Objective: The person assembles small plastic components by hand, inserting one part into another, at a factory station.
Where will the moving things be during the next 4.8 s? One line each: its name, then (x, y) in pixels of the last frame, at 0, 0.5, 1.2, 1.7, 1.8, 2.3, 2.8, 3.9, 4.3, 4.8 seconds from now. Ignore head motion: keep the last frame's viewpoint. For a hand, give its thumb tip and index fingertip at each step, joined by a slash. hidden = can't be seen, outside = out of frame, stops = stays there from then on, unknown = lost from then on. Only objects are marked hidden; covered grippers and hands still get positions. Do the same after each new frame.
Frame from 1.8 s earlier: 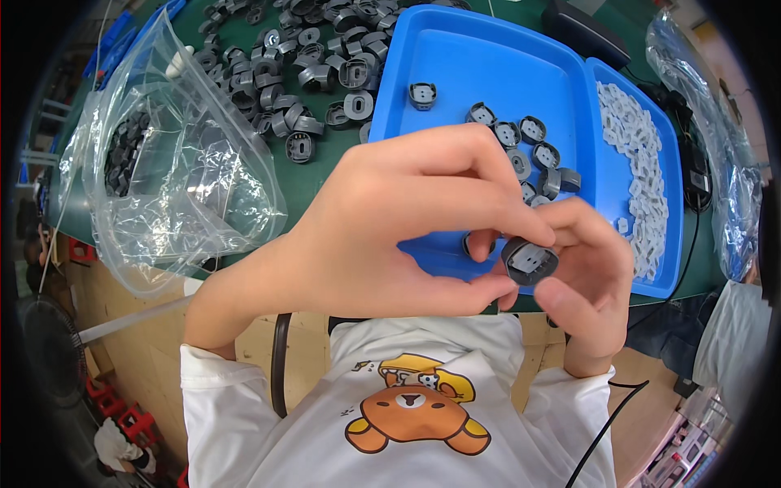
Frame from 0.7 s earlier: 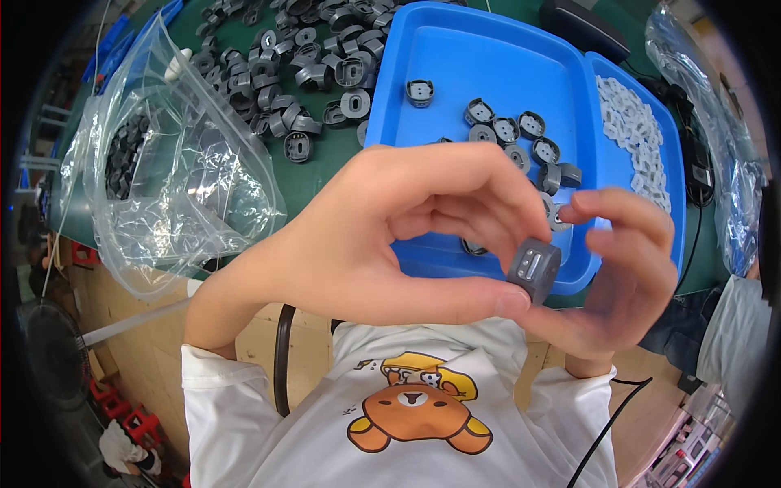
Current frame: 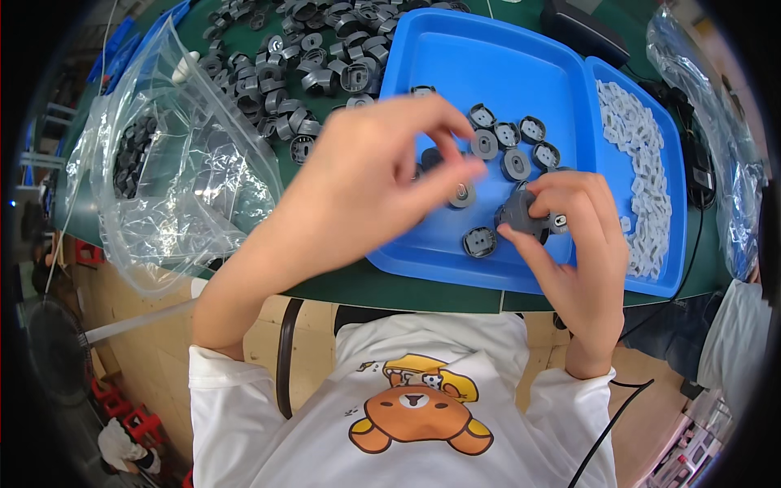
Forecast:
gray housing with white insert: (524, 213) (486, 191) stops
dark gray plastic housing: hidden (358, 78) (355, 78) (425, 175) (426, 175) (430, 171) (435, 183) (518, 188) (525, 186) (519, 206)
small white plastic insert: hidden hidden (636, 185) (531, 215) (518, 206) (512, 215) (520, 225) (515, 267) (504, 214) (505, 211)
left hand: (451, 173)/(458, 138) (367, 97)/(357, 67) (350, 82)/(348, 59) (482, 194)/(476, 193) (482, 207)/(481, 204) (478, 223)/(490, 197) (477, 244)/(493, 217) (487, 270)/(491, 255) (478, 230)/(461, 225) (482, 219)/(463, 220)
right hand: (516, 231)/(542, 211) (633, 210)/(636, 191) (644, 199)/(647, 178) (532, 234)/(565, 163) (519, 232)/(541, 157) (501, 237)/(574, 150) (502, 241)/(538, 178) (508, 222)/(545, 152) (514, 210)/(534, 157) (525, 236)/(534, 173)

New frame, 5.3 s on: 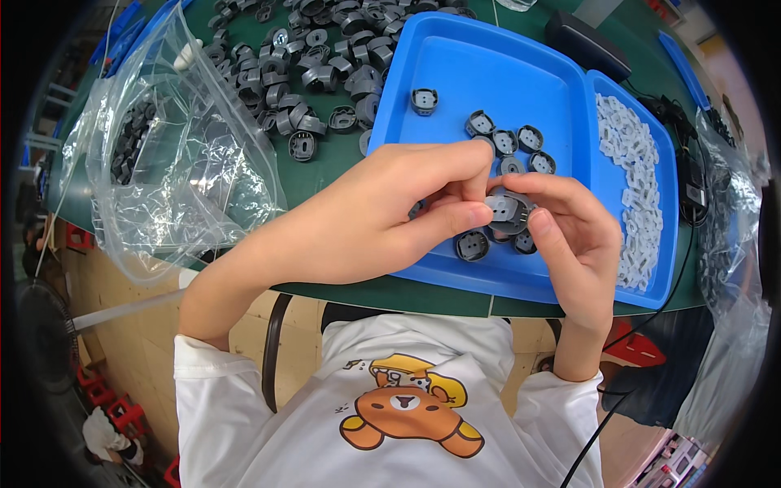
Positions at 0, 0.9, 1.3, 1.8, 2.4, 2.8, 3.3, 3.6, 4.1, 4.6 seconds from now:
dark gray plastic housing: (509, 211) (519, 222) (510, 235) (510, 268) (521, 326) (547, 309) (547, 308) (540, 289) (540, 210) (530, 195)
small white plastic insert: (502, 209) (514, 224) (511, 242) (508, 262) (510, 309) hidden hidden hidden hidden hidden
left hand: (481, 216)/(452, 214) (494, 234)/(502, 204) (488, 250)/(494, 225) (490, 283)/(526, 239) (491, 327)/(523, 280) (508, 337)/(539, 257) (500, 335)/(545, 266) (499, 309)/(533, 250) (423, 123)/(425, 115) (358, 102)/(365, 90)
right hand: (531, 220)/(513, 178) (529, 237)/(536, 194) (527, 248)/(531, 215) (523, 287)/(514, 249) (509, 337)/(495, 283) (484, 343)/(570, 284) (502, 321)/(564, 293) (502, 289)/(543, 277) (535, 234)/(548, 207) (635, 168)/(637, 151)

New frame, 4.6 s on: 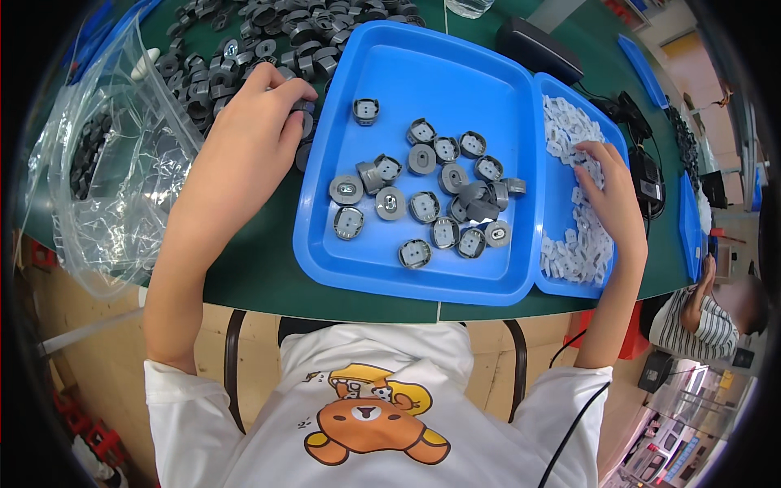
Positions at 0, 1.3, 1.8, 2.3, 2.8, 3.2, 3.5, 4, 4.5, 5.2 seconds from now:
dark gray plastic housing: hidden (298, 94) (349, 165) (399, 172) (452, 182) (470, 174) (460, 182) (456, 167) (454, 164) (447, 176)
small white plastic insert: hidden (447, 173) (441, 168) (451, 195) (439, 151) (441, 173) (442, 177) (446, 172) (447, 168) (449, 179)
left hand: (298, 113)/(306, 101) (313, 90)/(300, 81) (405, 183)/(410, 173) (428, 190)/(431, 195) (407, 151)/(420, 153) (412, 178)/(408, 174) (414, 182)/(409, 178) (413, 179)/(406, 171) (408, 176)/(400, 164) (418, 187)/(424, 160)
right hand: (584, 166)/(586, 149) (469, 183)/(444, 147) (450, 195)/(449, 151) (413, 227)/(438, 166) (442, 212)/(460, 154) (448, 197)/(478, 122) (439, 210)/(456, 147) (469, 192)/(467, 130) (483, 163)/(446, 133) (471, 186)/(450, 137)

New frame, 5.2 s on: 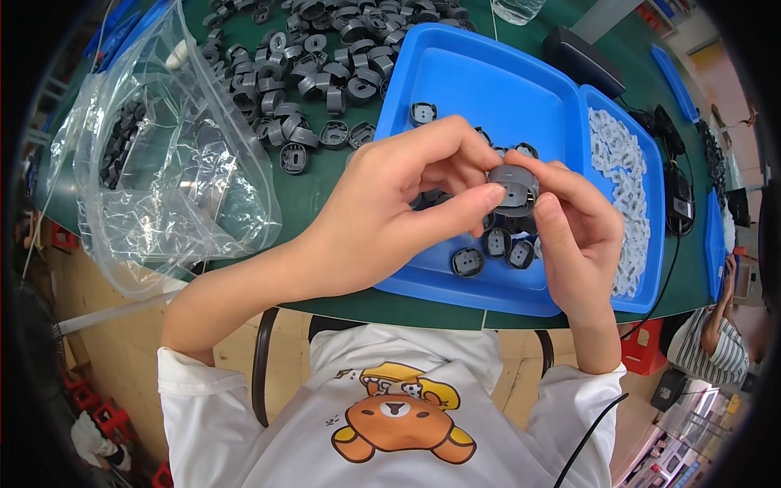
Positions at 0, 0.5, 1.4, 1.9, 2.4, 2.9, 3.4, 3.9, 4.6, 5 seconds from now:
dark gray plastic housing: (512, 190) (519, 176) (508, 158) (505, 159) (505, 169) (505, 170) (499, 213) (503, 248) (491, 259) (497, 250)
small white plastic insert: (514, 194) (519, 180) (497, 158) (502, 163) (505, 171) (507, 172) (501, 212) (502, 241) (498, 245) (496, 247)
left hand: (484, 199)/(491, 173) (491, 181)/(494, 152) (480, 171)/(478, 157) (482, 175)/(481, 164) (475, 173)/(478, 146) (483, 180)/(494, 141) (476, 232)/(511, 183) (472, 250)/(517, 216) (464, 263)/(505, 228) (470, 261)/(507, 222)
right hand: (533, 201)/(517, 152) (539, 195)/(528, 147) (528, 177)/(522, 136) (526, 177)/(514, 139) (526, 185)/(512, 146) (528, 185)/(512, 146) (530, 210)/(506, 172) (496, 253)/(486, 212) (499, 248)/(487, 221) (506, 252)/(491, 218)

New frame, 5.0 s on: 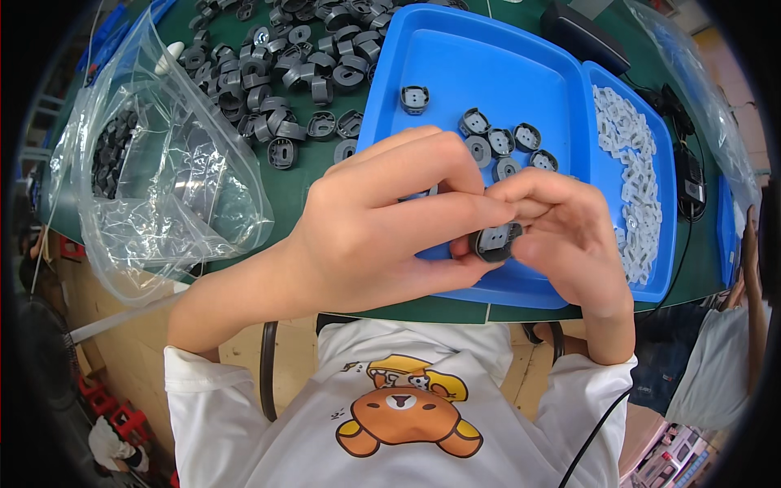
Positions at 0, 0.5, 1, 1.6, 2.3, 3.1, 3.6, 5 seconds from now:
dark gray plastic housing: (495, 240) (495, 237) (497, 247) (488, 247) (500, 210) (507, 219) (506, 190) (475, 209)
left hand: (467, 252)/(504, 210) (462, 243)/(505, 207) (464, 252)/(505, 214) (472, 261)/(499, 220) (474, 184)/(523, 191) (485, 194)/(518, 187) (453, 141)/(476, 112) (347, 95)/(333, 87)
right hand: (505, 243)/(487, 206) (490, 243)/(474, 207) (506, 257)/(478, 211) (497, 244)/(476, 212) (470, 248)/(527, 211) (487, 234)/(540, 193) (510, 218)/(534, 150) (644, 223)/(636, 206)

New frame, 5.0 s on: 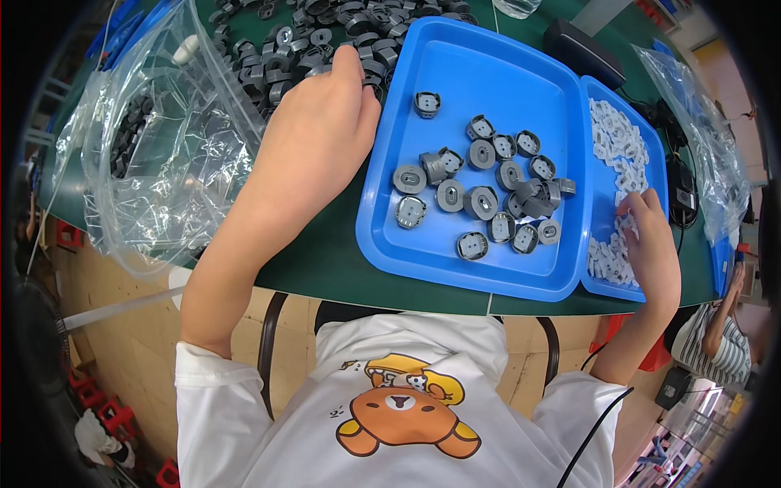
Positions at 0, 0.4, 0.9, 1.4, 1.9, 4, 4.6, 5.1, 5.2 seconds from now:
dark gray plastic housing: hidden hidden hidden (443, 144) (456, 166) (536, 211) (515, 198) (513, 191) (515, 190)
small white plastic insert: hidden hidden hidden (554, 182) (515, 181) (516, 188) (504, 199) (508, 191) (510, 191)
left hand: (366, 96)/(353, 88) (367, 84)/(353, 71) (383, 69)/(379, 70) (483, 148)/(484, 155) (497, 188)/(494, 179) (499, 204)/(489, 194) (481, 209)/(477, 203) (486, 203)/(469, 204) (492, 207)/(474, 207)
right hand: (636, 227)/(628, 211) (636, 223)/(631, 211) (652, 200)/(649, 191) (576, 176)/(583, 150) (536, 192)/(542, 151) (525, 238)/(546, 170) (523, 231)/(541, 149) (519, 220)/(546, 161) (520, 221)/(549, 163)

